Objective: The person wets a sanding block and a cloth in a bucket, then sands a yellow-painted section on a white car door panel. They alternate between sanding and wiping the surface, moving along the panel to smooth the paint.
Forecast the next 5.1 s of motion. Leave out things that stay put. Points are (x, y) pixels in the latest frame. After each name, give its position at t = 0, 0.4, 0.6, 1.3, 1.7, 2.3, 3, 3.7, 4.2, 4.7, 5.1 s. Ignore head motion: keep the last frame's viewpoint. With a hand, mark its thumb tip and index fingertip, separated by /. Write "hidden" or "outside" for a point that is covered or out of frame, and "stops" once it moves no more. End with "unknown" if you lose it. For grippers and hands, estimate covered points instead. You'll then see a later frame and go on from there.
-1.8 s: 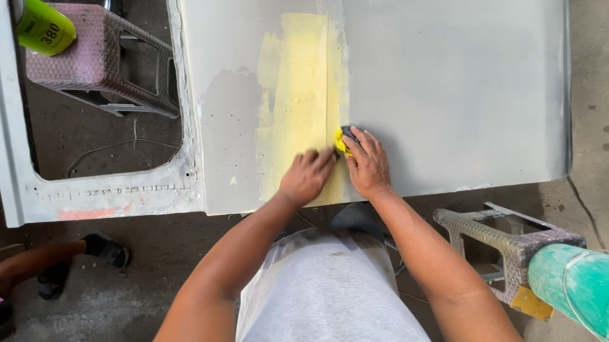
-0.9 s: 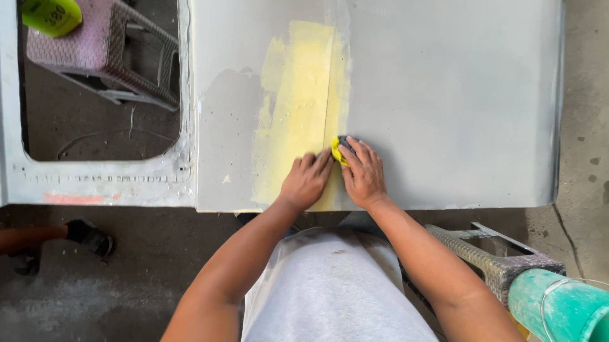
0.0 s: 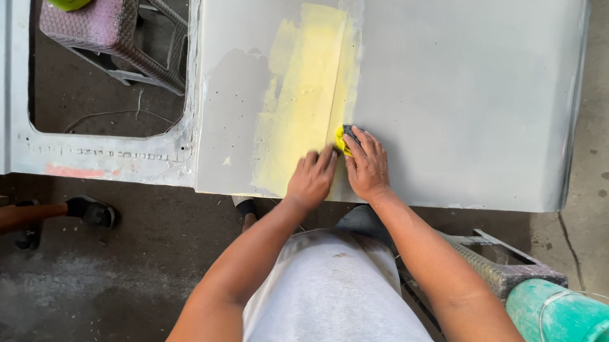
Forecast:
small black sanding block: (336, 151) (331, 179) (330, 139) (326, 191) (335, 180) (330, 191) (326, 185) (334, 163) (337, 150) (323, 181) (328, 185)
yellow and dark gray cloth: (346, 140) (345, 138) (346, 138) (363, 130) (363, 131) (363, 131) (366, 135) (374, 139) (374, 139) (349, 130) (326, 155)
left hand: (327, 179)/(334, 157) (322, 200)/(329, 179) (328, 169)/(332, 149) (316, 207)/(325, 185) (320, 201)/(331, 180) (316, 207)/(328, 186) (316, 203)/(324, 185) (324, 161)/(328, 156) (320, 143)/(316, 124) (335, 137)/(339, 126) (319, 172)/(319, 148)
right hand: (349, 157)/(346, 136) (348, 157)/(345, 136) (350, 155)/(346, 134) (363, 148)/(363, 125) (364, 149)/(363, 127) (363, 149)/(363, 127) (357, 152)/(363, 124) (336, 168)/(339, 161) (334, 161)/(339, 155) (326, 195)/(328, 189) (331, 197)/(333, 192)

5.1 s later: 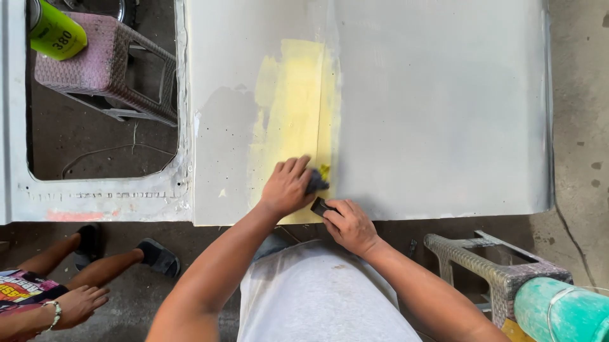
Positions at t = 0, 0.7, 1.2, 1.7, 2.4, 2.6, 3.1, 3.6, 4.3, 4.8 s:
small black sanding block: (322, 208) (317, 159) (311, 173) (312, 185) (309, 190) (311, 181) (310, 196) (312, 211) (312, 162) (311, 161)
yellow and dark gray cloth: (317, 179) (280, 164) stops
left hand: (312, 195)/(310, 172) (279, 181)/(278, 164) stops
right hand: (326, 219)/(327, 214) (314, 178)/(316, 168) (318, 189)/(316, 182) (321, 198)/(318, 192) (322, 201)/(316, 196) (319, 192)/(315, 188) (322, 203)/(315, 197) (321, 212)/(318, 208) (318, 174)/(316, 170) (317, 176)/(317, 174)

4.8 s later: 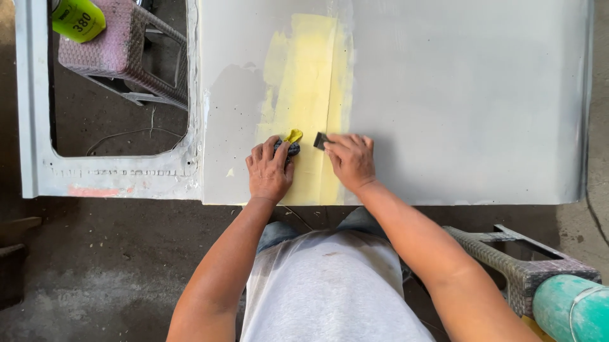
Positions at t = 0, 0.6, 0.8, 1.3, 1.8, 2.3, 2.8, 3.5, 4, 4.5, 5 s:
small black sanding block: (322, 142) (327, 177) (329, 165) (329, 165) (330, 179) (330, 191) (330, 194) (329, 163) (330, 176) (328, 191) (329, 192)
right hand: (327, 157)/(327, 156) (331, 183)/(333, 183) (327, 177)/(331, 171) (325, 179)/(330, 168) (328, 197)/(330, 177) (328, 203)/(328, 183) (329, 204)/(327, 186) (327, 183)/(327, 166) (328, 189)/(328, 172) (329, 201)/(328, 183) (332, 199)/(329, 182)

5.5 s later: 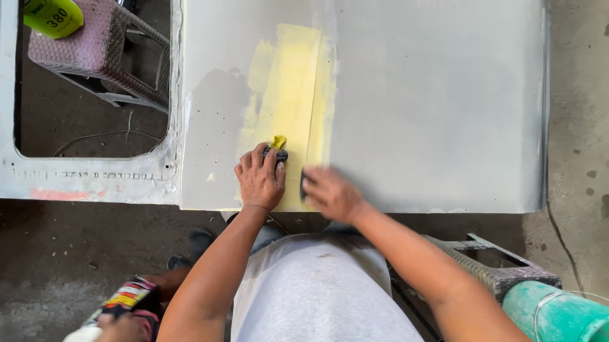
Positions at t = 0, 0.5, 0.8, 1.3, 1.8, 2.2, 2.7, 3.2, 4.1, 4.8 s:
small black sanding block: (306, 184) (311, 163) (307, 205) (309, 187) (314, 161) (309, 178) (315, 158) (315, 150) (317, 141) (310, 195)
right hand: (308, 204)/(306, 187) (308, 185)/(307, 170) (310, 217)/(306, 201) (311, 205)/(308, 190) (312, 181)/(311, 167) (313, 195)/(310, 180) (314, 177)/(313, 163) (313, 167)/(311, 154) (315, 162)/(314, 147) (312, 202)/(309, 188)

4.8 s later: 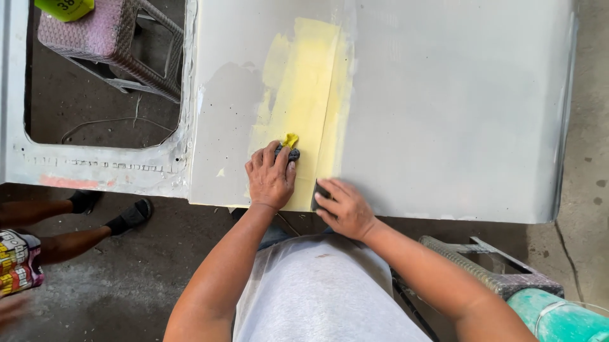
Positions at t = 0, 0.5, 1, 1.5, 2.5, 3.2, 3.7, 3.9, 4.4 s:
small black sanding block: (320, 196) (322, 192) (320, 182) (320, 169) (336, 139) (322, 182) (320, 191) (319, 183) (324, 164)
right hand: (321, 203)/(319, 188) (324, 202)/(321, 188) (322, 194)/(321, 181) (322, 185)/(321, 172) (335, 161)/(333, 151) (323, 192)/(321, 178) (322, 203)/(320, 189) (322, 197)/(319, 184) (325, 181)/(322, 169)

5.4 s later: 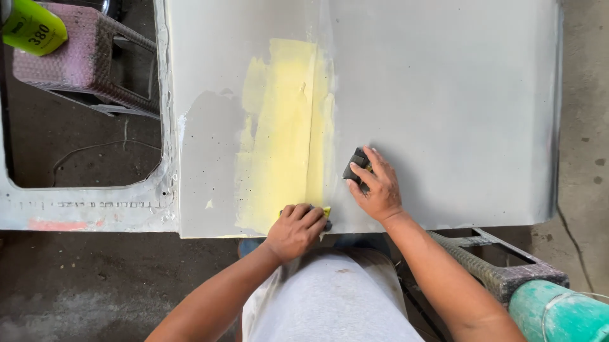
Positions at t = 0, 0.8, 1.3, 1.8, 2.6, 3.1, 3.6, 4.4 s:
small black sanding block: (356, 165) (310, 173) (315, 152) (313, 141) (312, 179) (313, 163) (310, 146) (315, 172)
yellow and dark gray cloth: (322, 219) (282, 135) (274, 129) stops
left hand: (318, 228)/(326, 212) (284, 149)/(278, 137) (270, 140)/(267, 129) (281, 141)/(277, 122) stops
right hand: (350, 183)/(352, 167) (312, 194)/(308, 178) (314, 169)/(313, 155) (312, 162)/(310, 148) (314, 186)/(310, 174) (315, 174)/(312, 163) (313, 163)/(309, 151) (315, 179)/(312, 167)

